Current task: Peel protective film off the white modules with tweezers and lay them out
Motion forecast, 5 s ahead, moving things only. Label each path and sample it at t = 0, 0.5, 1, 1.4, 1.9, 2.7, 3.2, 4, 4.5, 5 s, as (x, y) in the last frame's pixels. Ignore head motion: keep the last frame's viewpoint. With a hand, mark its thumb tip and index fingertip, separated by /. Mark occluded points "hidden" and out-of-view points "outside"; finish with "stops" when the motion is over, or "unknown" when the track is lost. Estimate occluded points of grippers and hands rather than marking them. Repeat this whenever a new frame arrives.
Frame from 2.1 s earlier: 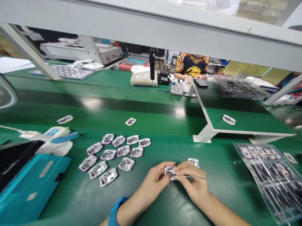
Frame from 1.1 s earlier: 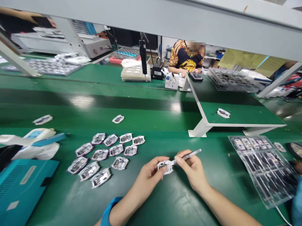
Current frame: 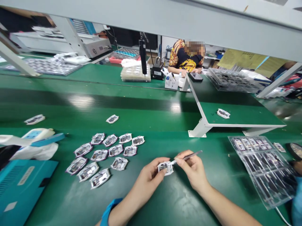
metal tweezers: (187, 157) (187, 158) (188, 158) (188, 158) (187, 159) (187, 157) (187, 157) (186, 157) (186, 159) (185, 166)
left hand: (169, 170)/(171, 163) (167, 170)/(171, 163) (166, 170)/(170, 162) (167, 170)/(170, 162) (169, 164)/(169, 162) (167, 163)/(170, 162) (167, 166)/(171, 164) (169, 170)/(172, 165) (167, 169)/(171, 165) (165, 166)/(169, 165)
right hand: (177, 159)/(177, 160) (177, 159)/(177, 161) (176, 160)/(177, 161) (176, 160)/(177, 161) (176, 161)/(177, 162) (176, 160)/(177, 161) (176, 159)/(176, 161) (175, 158)/(176, 161) (176, 161)/(176, 162) (172, 166)/(172, 169)

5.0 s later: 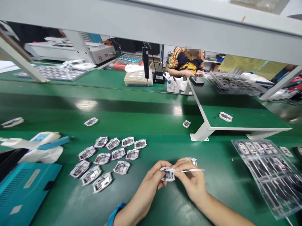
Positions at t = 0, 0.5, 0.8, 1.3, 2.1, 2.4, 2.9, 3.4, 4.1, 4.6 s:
metal tweezers: (188, 171) (189, 168) (189, 166) (188, 166) (189, 165) (189, 168) (190, 168) (193, 184) (189, 172) (189, 173)
left hand: (168, 170)/(171, 169) (167, 176)/(172, 169) (168, 174)/(173, 167) (170, 169)/(173, 167) (167, 165)/(171, 168) (169, 164)/(170, 171) (169, 164)/(170, 172) (170, 167)/(167, 175) (171, 168)/(169, 175) (170, 166)/(169, 173)
right hand: (175, 170)/(175, 173) (176, 170)/(176, 171) (177, 169)/(178, 169) (177, 168)/(178, 168) (179, 167)/(179, 166) (178, 170)/(179, 170) (177, 171)/(178, 171) (175, 181)/(172, 184) (175, 174)/(175, 174) (176, 173)/(176, 174)

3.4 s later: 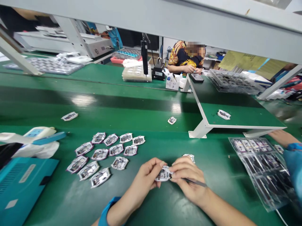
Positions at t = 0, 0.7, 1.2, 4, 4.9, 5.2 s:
metal tweezers: (190, 180) (186, 168) (186, 168) (181, 173) (189, 158) (188, 155)
white plastic module: (163, 174) (164, 174) (163, 174) (113, 117) stops
white plastic module: (172, 120) (172, 120) (172, 120) (154, 125) (167, 167) (165, 166)
left hand: (168, 163)/(165, 171) (169, 164)/(166, 171) (168, 162)/(167, 169) (159, 124)/(157, 121) (170, 165)/(169, 158) (171, 165)/(169, 158)
right hand: (173, 177)/(170, 180) (173, 169)/(173, 170) (173, 169)/(173, 169) (171, 171)/(170, 172) (180, 157)/(180, 157) (182, 153)/(181, 154)

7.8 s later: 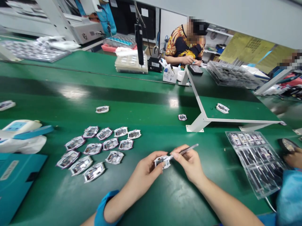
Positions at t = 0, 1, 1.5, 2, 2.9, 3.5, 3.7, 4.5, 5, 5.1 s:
left hand: (167, 164)/(169, 158) (166, 164)/(169, 156) (165, 165)/(169, 157) (165, 165)/(168, 157) (166, 157)/(167, 156) (163, 156)/(169, 157) (163, 158)/(169, 157) (165, 166)/(171, 157) stops

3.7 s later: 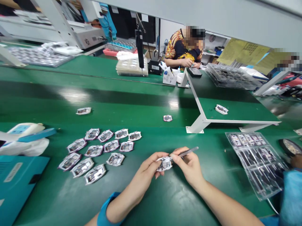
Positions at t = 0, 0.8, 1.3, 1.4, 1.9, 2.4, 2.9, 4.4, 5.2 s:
metal tweezers: (184, 153) (184, 153) (184, 154) (184, 155) (185, 155) (184, 156) (185, 156) (186, 160) (186, 160)
white plastic module: (165, 163) (166, 163) (163, 164) (163, 164) (163, 164) (162, 166) (160, 171) (158, 170) (161, 169)
left hand: (163, 159)/(169, 158) (165, 167)/(172, 158) (165, 166)/(171, 157) (165, 166)/(171, 157) (164, 163)/(171, 158) (164, 164)/(170, 157) (162, 156)/(166, 158) (167, 158)/(167, 163) (167, 160)/(169, 162)
right hand: (172, 155)/(173, 156) (174, 154)/(175, 156) (173, 157)/(175, 157) (174, 158)/(175, 158) (174, 158)/(174, 158) (173, 158)/(174, 159) (174, 158)/(176, 156) (173, 163)/(173, 162) (174, 160)/(174, 162)

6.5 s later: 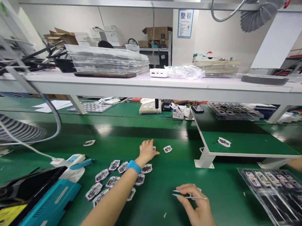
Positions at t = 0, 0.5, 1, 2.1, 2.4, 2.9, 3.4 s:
metal tweezers: (190, 196) (196, 189) (189, 191) (190, 187) stops
white module with purple trim: (154, 149) (161, 171) (154, 187) (163, 184) stops
left hand: (159, 147)/(157, 141) (167, 177)/(164, 168) (173, 210)/(174, 196) (171, 196)/(174, 195) (172, 196)/(175, 196) (173, 198)/(175, 195) (171, 194)/(176, 196)
right hand: (180, 195)/(179, 195) (188, 187)/(188, 187) (181, 194)/(182, 194) (180, 189)/(181, 192) stops

